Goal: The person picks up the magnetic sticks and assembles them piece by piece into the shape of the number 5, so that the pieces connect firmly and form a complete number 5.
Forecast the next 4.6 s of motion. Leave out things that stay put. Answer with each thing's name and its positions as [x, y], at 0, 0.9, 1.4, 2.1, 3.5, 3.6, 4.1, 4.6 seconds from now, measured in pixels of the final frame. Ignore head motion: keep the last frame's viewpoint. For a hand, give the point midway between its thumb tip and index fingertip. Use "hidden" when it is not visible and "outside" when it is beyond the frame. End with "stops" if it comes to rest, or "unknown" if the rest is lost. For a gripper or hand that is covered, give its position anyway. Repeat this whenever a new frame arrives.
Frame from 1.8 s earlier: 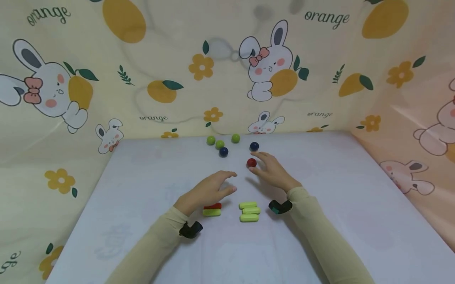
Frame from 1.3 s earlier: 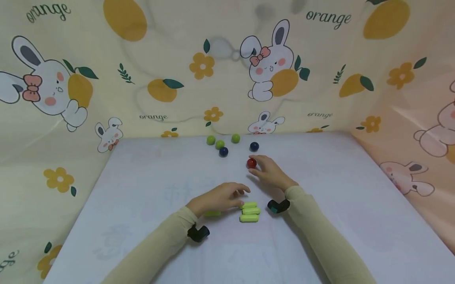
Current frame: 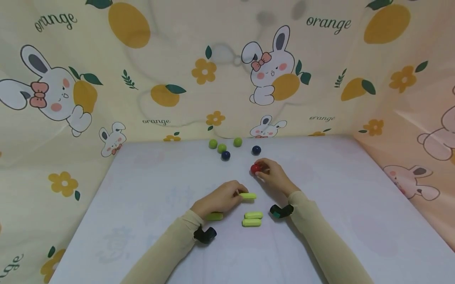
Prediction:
red magnetic ball: [255, 169] [250, 175] [246, 181] stops
lime green magnetic stick: [247, 196] [233, 183] stops
left hand: [249, 196] [236, 184] [236, 184] [235, 180] [223, 170] [224, 168] [227, 157] [232, 154]
right hand: [260, 168] [253, 175] [249, 181] stops

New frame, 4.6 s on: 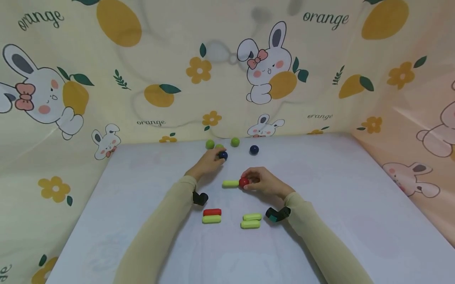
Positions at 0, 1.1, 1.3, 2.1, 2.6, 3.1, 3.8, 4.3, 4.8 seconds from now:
dark blue magnetic ball: [223, 155] [217, 162] [216, 165] [213, 176] [214, 181] stops
left hand: [229, 155] [224, 160] [222, 163] [219, 174] [221, 180] [223, 181] [224, 181] [220, 180] [214, 185]

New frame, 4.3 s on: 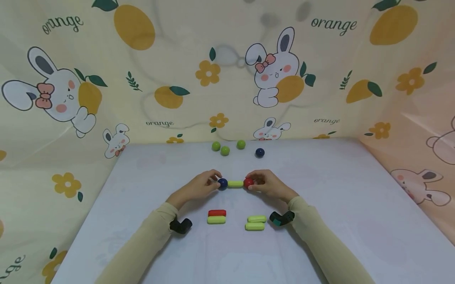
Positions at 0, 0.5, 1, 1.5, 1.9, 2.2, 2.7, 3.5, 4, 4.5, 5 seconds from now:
red magnetic stick: [217, 213] [217, 213] [217, 213] [217, 213] [217, 213] [219, 214] [217, 218] [220, 204] [222, 203] [222, 198] [222, 196]
left hand: [226, 182] [220, 186] [217, 190] [224, 202] [226, 210] [227, 214] [226, 219] [227, 202] [228, 200] [229, 197] [228, 194]

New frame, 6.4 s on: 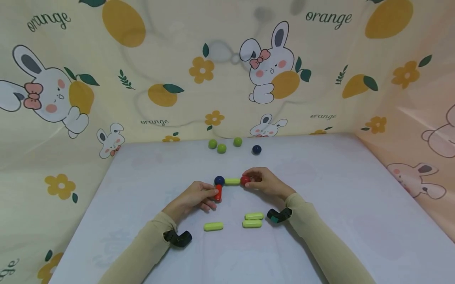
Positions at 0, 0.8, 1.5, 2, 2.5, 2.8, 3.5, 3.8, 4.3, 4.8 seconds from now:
dark blue magnetic ball: [257, 149] [257, 149] [257, 149] [256, 150] [255, 153] [256, 156] [239, 176] [230, 189] [223, 201] [221, 205]
right hand: [248, 180] [249, 178] [262, 152] [262, 146] [258, 153] [259, 156] [242, 177] [233, 189] [226, 202] [224, 206]

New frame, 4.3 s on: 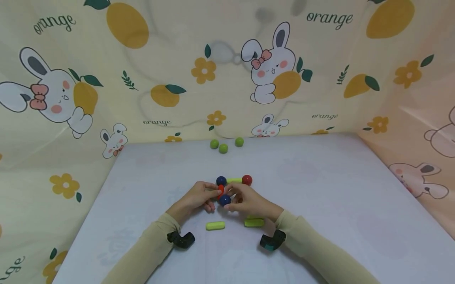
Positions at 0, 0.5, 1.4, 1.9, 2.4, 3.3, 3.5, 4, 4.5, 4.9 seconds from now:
red magnetic ball: [247, 180] [247, 180] [247, 180] [247, 179] [246, 178] [246, 172] [245, 171] stops
dark blue magnetic ball: [221, 181] [221, 181] [221, 181] [221, 181] [221, 180] [221, 174] [220, 173] [219, 170] stops
dark blue magnetic ball: [225, 200] [223, 204] [223, 205] [223, 205] [224, 204] [224, 196] [221, 194] stops
lime green magnetic stick: [235, 181] [235, 181] [235, 181] [234, 181] [234, 179] [233, 174] [233, 173] stops
red magnetic stick: [220, 191] [220, 192] [221, 193] [221, 192] [222, 190] [222, 185] [221, 183] stops
right hand: [228, 201] [226, 205] [226, 205] [226, 206] [227, 204] [228, 197] [228, 193] [236, 185] [239, 184] [248, 189]

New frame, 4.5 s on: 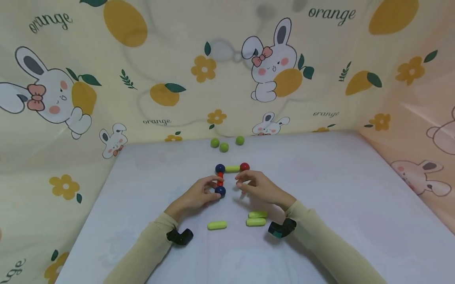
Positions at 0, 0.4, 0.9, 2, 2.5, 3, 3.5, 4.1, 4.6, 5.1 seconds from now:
lime green magnetic stick: [258, 215] [258, 215] [258, 215] [249, 195] [242, 186] [239, 188] [236, 189] [235, 190] stops
right hand: [240, 183] [249, 189] [263, 210] [256, 196] [250, 187] [245, 189] [242, 189] stops

